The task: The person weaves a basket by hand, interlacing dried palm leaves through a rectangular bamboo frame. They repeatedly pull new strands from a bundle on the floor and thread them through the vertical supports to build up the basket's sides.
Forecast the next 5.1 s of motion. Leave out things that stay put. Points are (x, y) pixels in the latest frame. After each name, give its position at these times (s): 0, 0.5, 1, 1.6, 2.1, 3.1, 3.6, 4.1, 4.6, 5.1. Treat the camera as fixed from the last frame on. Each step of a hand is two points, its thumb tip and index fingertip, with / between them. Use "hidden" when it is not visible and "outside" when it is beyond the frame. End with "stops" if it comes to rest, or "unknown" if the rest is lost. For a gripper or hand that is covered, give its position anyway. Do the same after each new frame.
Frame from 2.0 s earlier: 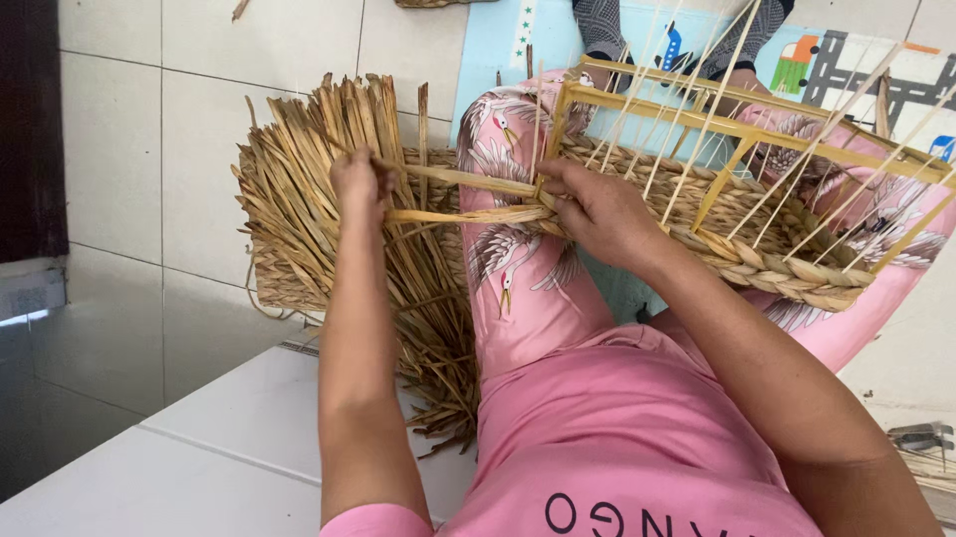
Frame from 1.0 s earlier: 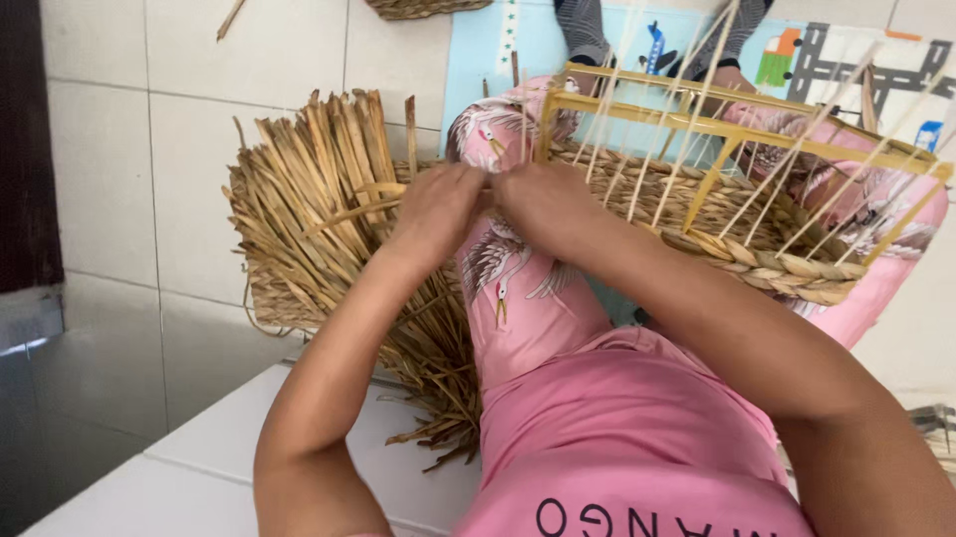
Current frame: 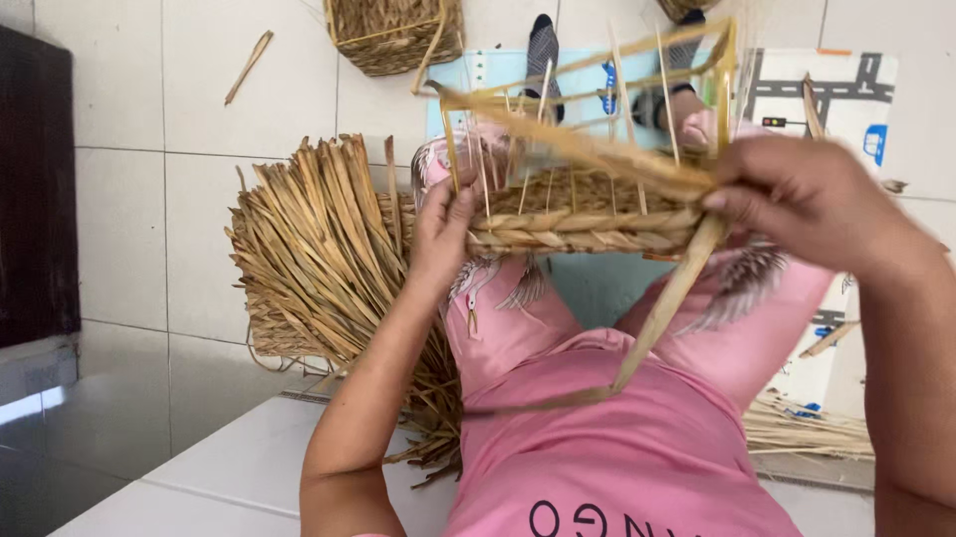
rectangular basket frame with partly woven sides: (583, 157) (618, 187) (599, 187) (593, 190) (596, 189) (597, 185) (595, 184) (597, 183) (602, 182) (593, 179)
left hand: (461, 196)/(460, 180) (520, 238)/(501, 205) (691, 250)/(695, 242) (631, 257)/(627, 256) (604, 258)/(611, 242) (636, 260)/(642, 272) (598, 254)/(602, 248) (610, 284)/(609, 261) (593, 241)/(580, 235) (627, 244)/(631, 213)
right hand: (709, 199)/(713, 198) (693, 257)/(702, 245) (697, 271)/(699, 260) (671, 254)/(665, 243) (676, 239)/(680, 236) (647, 261)/(655, 251) (644, 232)/(645, 228) (645, 230)/(644, 225) (615, 257)/(626, 242) (642, 260)/(643, 251)

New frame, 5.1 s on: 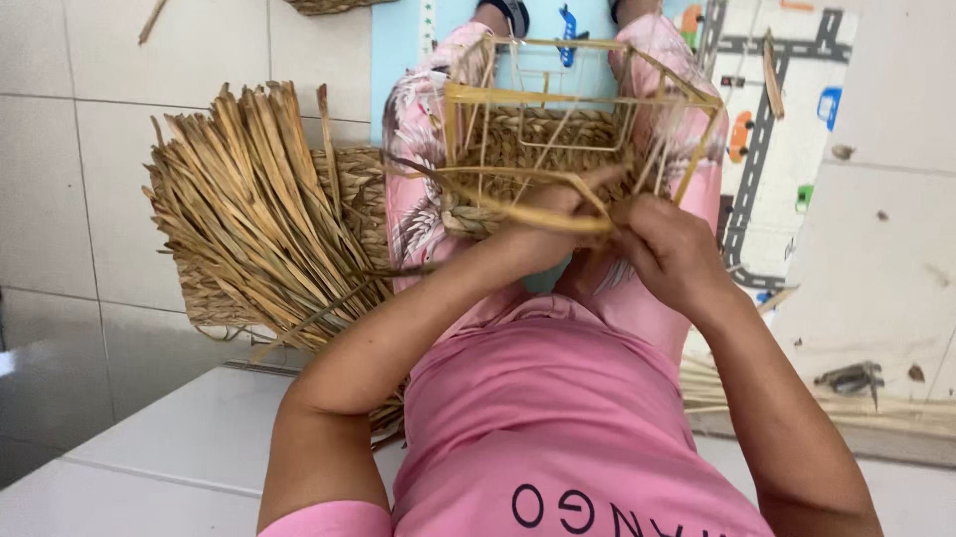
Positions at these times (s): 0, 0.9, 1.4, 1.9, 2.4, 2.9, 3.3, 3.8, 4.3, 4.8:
left hand: (601, 215)/(606, 183) (565, 252)/(552, 231) (537, 202)/(538, 200) (548, 203)/(557, 186) (546, 194)/(554, 178) (541, 265)/(549, 249) (486, 229)/(488, 222) (484, 210)/(481, 205) (480, 245)/(474, 236) (523, 236)/(539, 210)
right hand: (617, 232)/(618, 223) (599, 209)/(603, 207) (591, 210)/(605, 193) (587, 200)/(598, 187) (578, 217)/(583, 185) (569, 207)/(585, 195) (508, 257)/(511, 250) (556, 249)/(547, 231) (599, 207)/(591, 199) (598, 213)/(589, 202)

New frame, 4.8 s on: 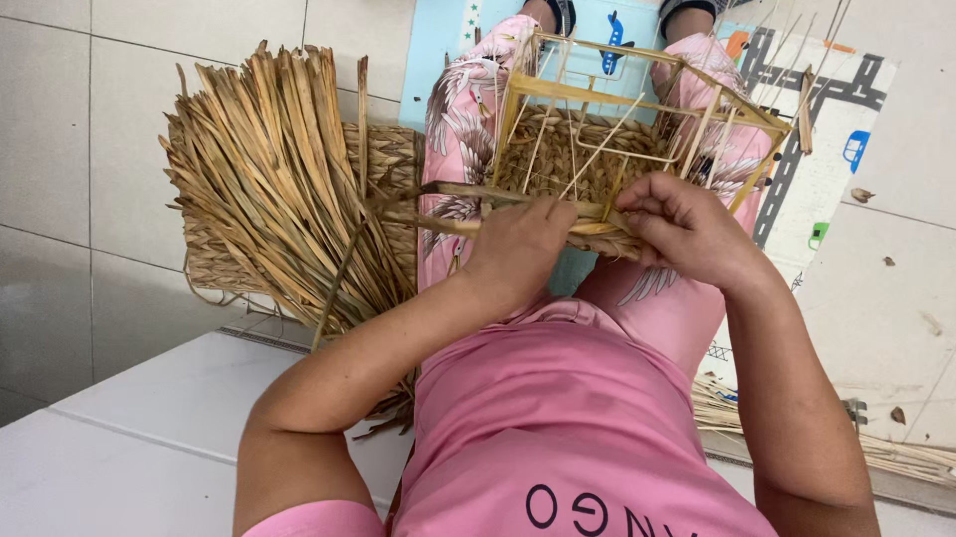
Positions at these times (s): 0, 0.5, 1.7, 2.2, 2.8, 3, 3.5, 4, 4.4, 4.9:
left hand: (557, 234)/(576, 210) (566, 221)/(551, 203) (586, 221)/(569, 208) (586, 219)/(578, 229) (549, 216)/(550, 213) (566, 241)/(551, 214) (331, 161)/(328, 167) (332, 185)/(326, 188) (329, 173)/(324, 172) (435, 216)/(453, 203)
right hand: (633, 222)/(625, 209) (609, 223)/(614, 199) (606, 243)/(601, 234) (609, 234)/(607, 220) (597, 205)/(593, 197) (599, 207)/(596, 199) (633, 195)/(652, 158) (639, 214)/(641, 198) (636, 222)/(636, 209) (741, 189)/(737, 175)

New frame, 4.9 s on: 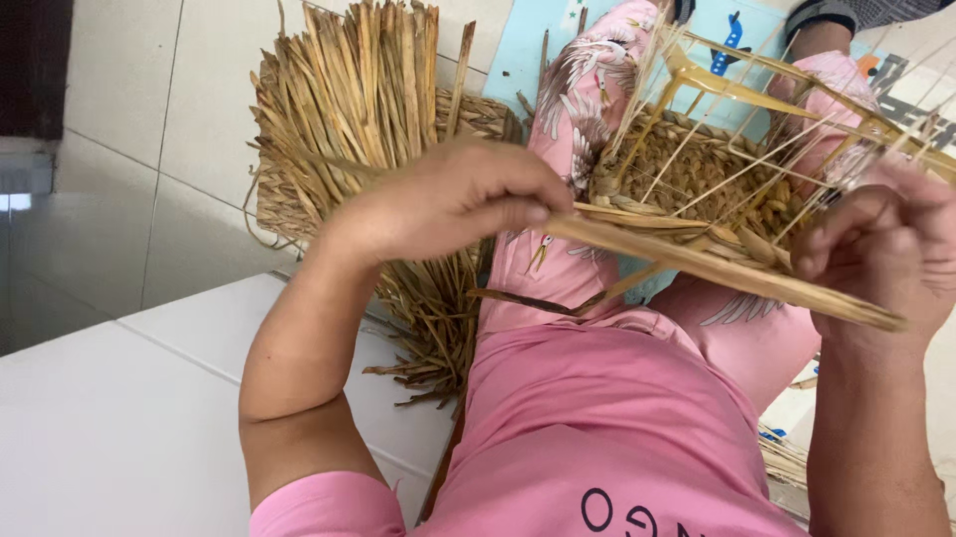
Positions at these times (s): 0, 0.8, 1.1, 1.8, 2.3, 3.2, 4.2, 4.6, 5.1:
rectangular basket frame with partly woven sides: (754, 164) (766, 174) (762, 175) (768, 177) (779, 184) (777, 176) (764, 180) stops
long dried palm leaf strand: (612, 239) (516, 205) (511, 218) (517, 232) (467, 229) hidden (478, 287) (479, 292) (473, 306)
left hand: (536, 211)/(556, 200) (682, 248)/(679, 236) (671, 242)/(665, 235) (657, 269)/(659, 244) (651, 211)/(646, 203) (658, 224)/(665, 201) (623, 258)/(612, 241) (623, 240)/(616, 225) (636, 259)/(634, 235)
right hand: (868, 230)/(864, 214) (753, 237)/(754, 226) (699, 255)/(704, 244) (707, 217)/(713, 228) (680, 227)/(697, 218) (674, 229)/(678, 214) (676, 208)/(676, 202) stops

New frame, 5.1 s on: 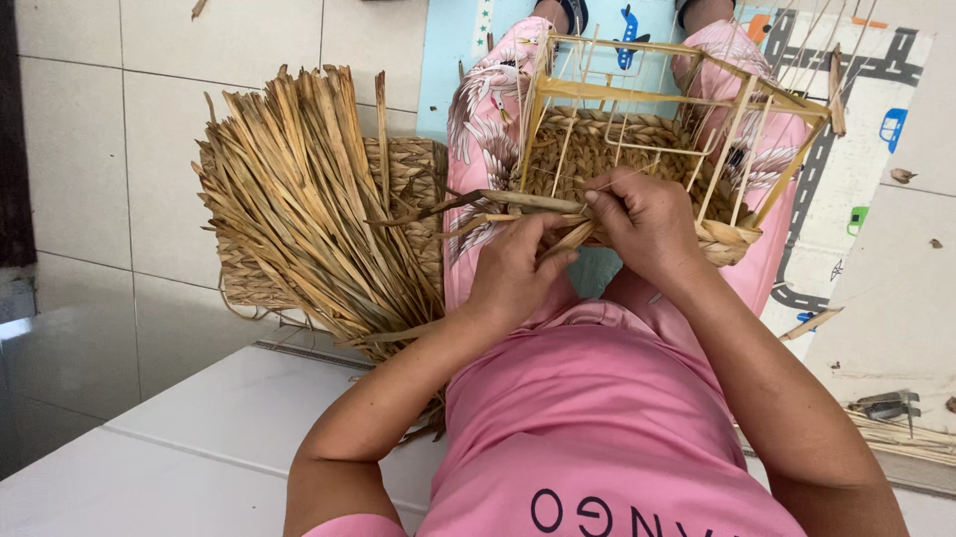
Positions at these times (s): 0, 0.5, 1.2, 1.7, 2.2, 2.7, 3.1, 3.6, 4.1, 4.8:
rectangular basket frame with partly woven sides: (665, 152) (680, 158) (704, 162) (707, 159) (698, 168) (701, 167) (703, 164) (695, 162) stops
long dried palm leaf strand: (421, 330) (437, 196) (510, 136) (557, 205) (519, 227) (409, 217) (544, 217) (520, 220) (516, 220) (492, 231)
left hand: (566, 250)/(559, 228) (550, 201)/(550, 187) (589, 201)/(584, 190) (550, 201)/(544, 191) (552, 260)/(558, 224) (529, 202)/(521, 198) (536, 210)/(534, 205) (550, 150)/(556, 133) (515, 177)/(519, 143) (580, 243)/(586, 234)
right hand: (589, 195)/(590, 188) (603, 198)/(620, 191) (610, 223)/(614, 215) (596, 210)/(594, 198) (594, 197)/(592, 191) (566, 218)/(578, 203) (568, 200)/(573, 194) (565, 196)/(573, 197) (563, 200)/(561, 188) (558, 223)/(555, 192)

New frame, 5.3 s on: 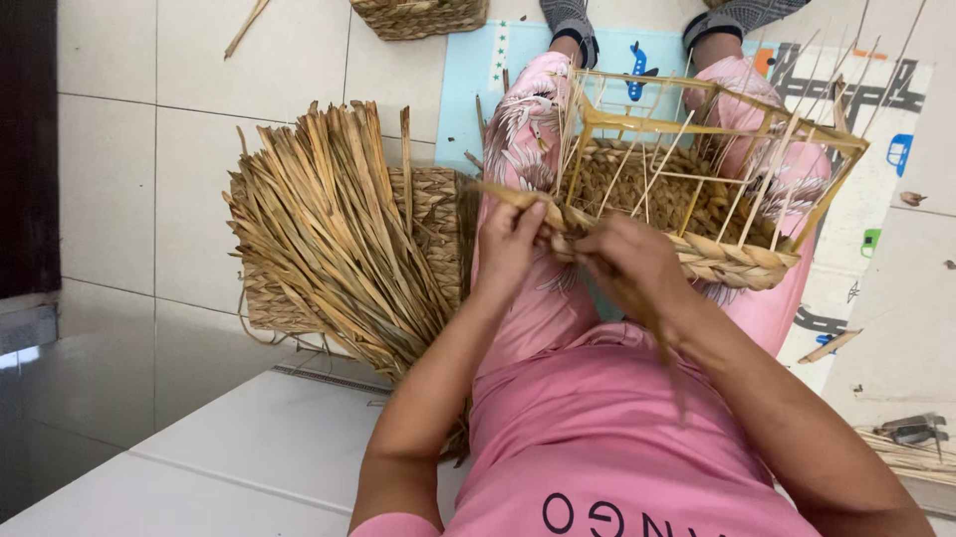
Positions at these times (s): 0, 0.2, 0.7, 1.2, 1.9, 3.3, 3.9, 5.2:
long dried palm leaf strand: (515, 197) (519, 150) (514, 157) (648, 263) (669, 299) (620, 254) (707, 251) (806, 284)
left hand: (544, 208)/(550, 201) (560, 191)/(560, 180) (569, 200)/(584, 205) (565, 220)/(570, 200) (605, 215)/(603, 197) (603, 213)/(596, 204) (622, 237)/(625, 222) (629, 220)/(623, 213)
right hand: (579, 255)/(580, 245) (580, 274)/(569, 260) (596, 224)/(585, 208) (725, 308)/(688, 246) (670, 248)/(646, 231) (641, 248)/(650, 239) (652, 287)/(661, 272) (680, 247)/(690, 239)

